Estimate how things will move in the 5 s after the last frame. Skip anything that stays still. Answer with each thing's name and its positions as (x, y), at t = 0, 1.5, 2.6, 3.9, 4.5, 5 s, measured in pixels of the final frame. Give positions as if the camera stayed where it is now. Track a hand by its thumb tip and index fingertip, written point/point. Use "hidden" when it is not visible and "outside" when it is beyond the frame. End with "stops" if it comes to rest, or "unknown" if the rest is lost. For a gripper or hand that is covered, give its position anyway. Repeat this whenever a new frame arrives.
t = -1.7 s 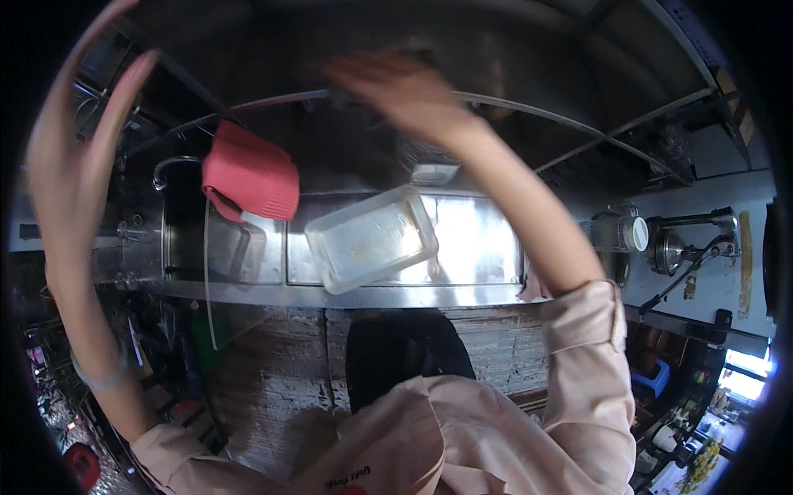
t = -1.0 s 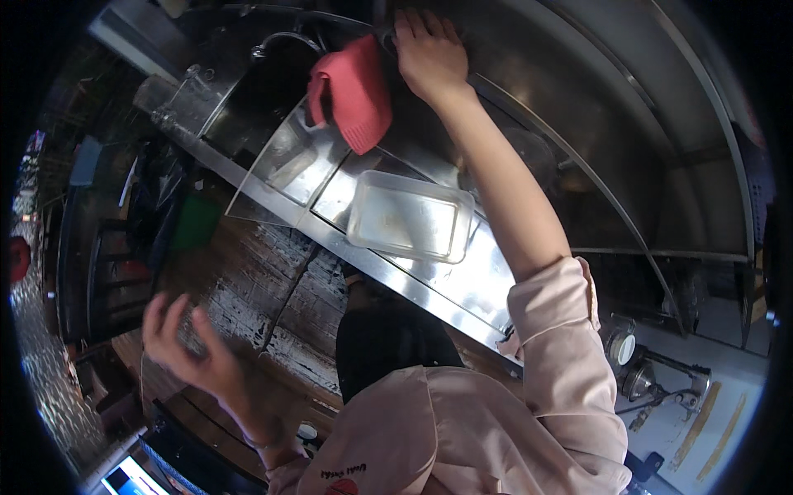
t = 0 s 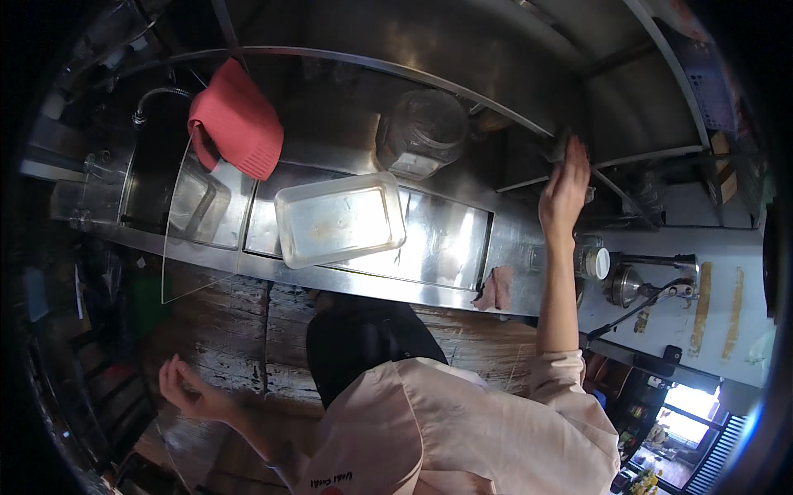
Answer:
dark cleaning cloth: (556, 148) (75, 320) hidden hidden hidden hidden
left hand: (176, 364)/(172, 356) (76, 311)/(74, 307) (201, 152)/(204, 151) (147, 313)/(152, 301) (147, 326)/(151, 312) (135, 355)/(137, 342)
right hand: (556, 164)/(568, 138) (260, 145)/(276, 132) (288, 133)/(310, 131) (184, 313)/(201, 302) (166, 321)/(179, 306) (220, 377)/(229, 363)

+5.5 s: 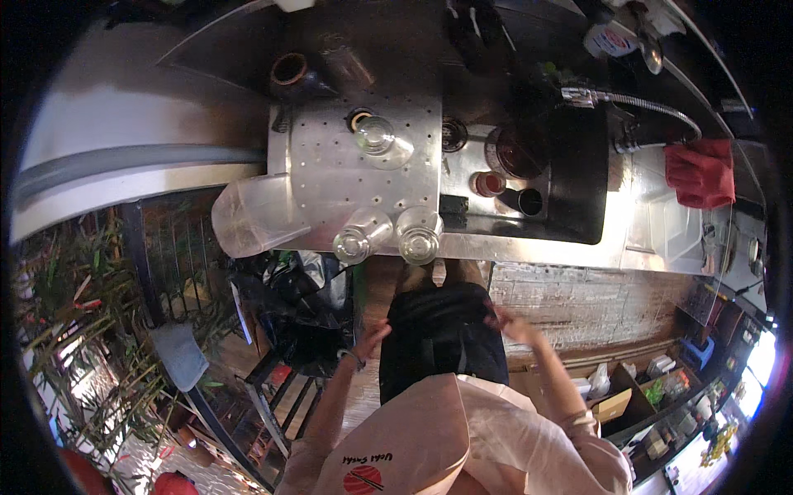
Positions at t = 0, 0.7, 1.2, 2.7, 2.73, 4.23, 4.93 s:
clear drinking glass: (419, 236) (417, 236) (648, 368) hidden hidden hidden hidden
clear drinking glass: (361, 236) (359, 238) (365, 241) (768, 245) (768, 240) hidden hidden
clear drinking glass: (382, 141) (382, 141) (382, 141) hidden hidden hidden (371, 157)
left hand: (390, 335)/(385, 316) (385, 245)/(333, 224) (378, 233)/(341, 215) (766, 240)/(759, 233) unknown
right hand: (487, 312)/(488, 295) (422, 234)/(405, 213) (629, 392)/(637, 326) unknown

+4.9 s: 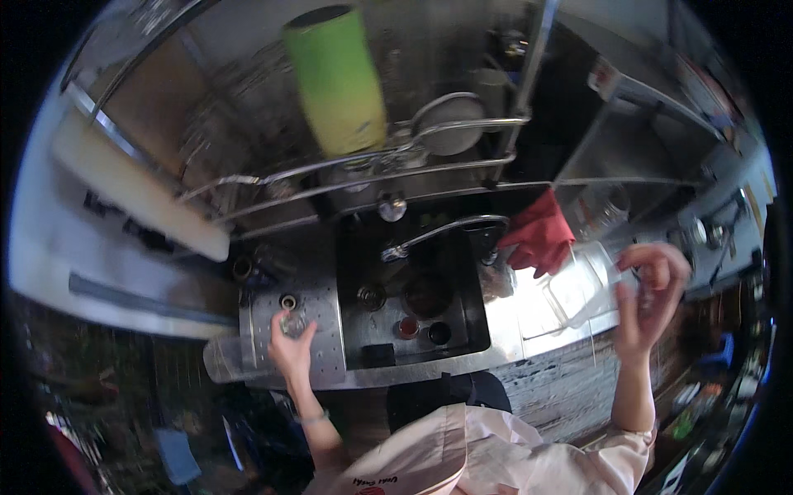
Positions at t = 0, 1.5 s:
clear drinking glass: (294, 324) (595, 107)
left hand: (313, 326)/(287, 313) (545, 322)/(525, 308)
right hand: (611, 289)/(641, 252) (593, 98)/(619, 87)

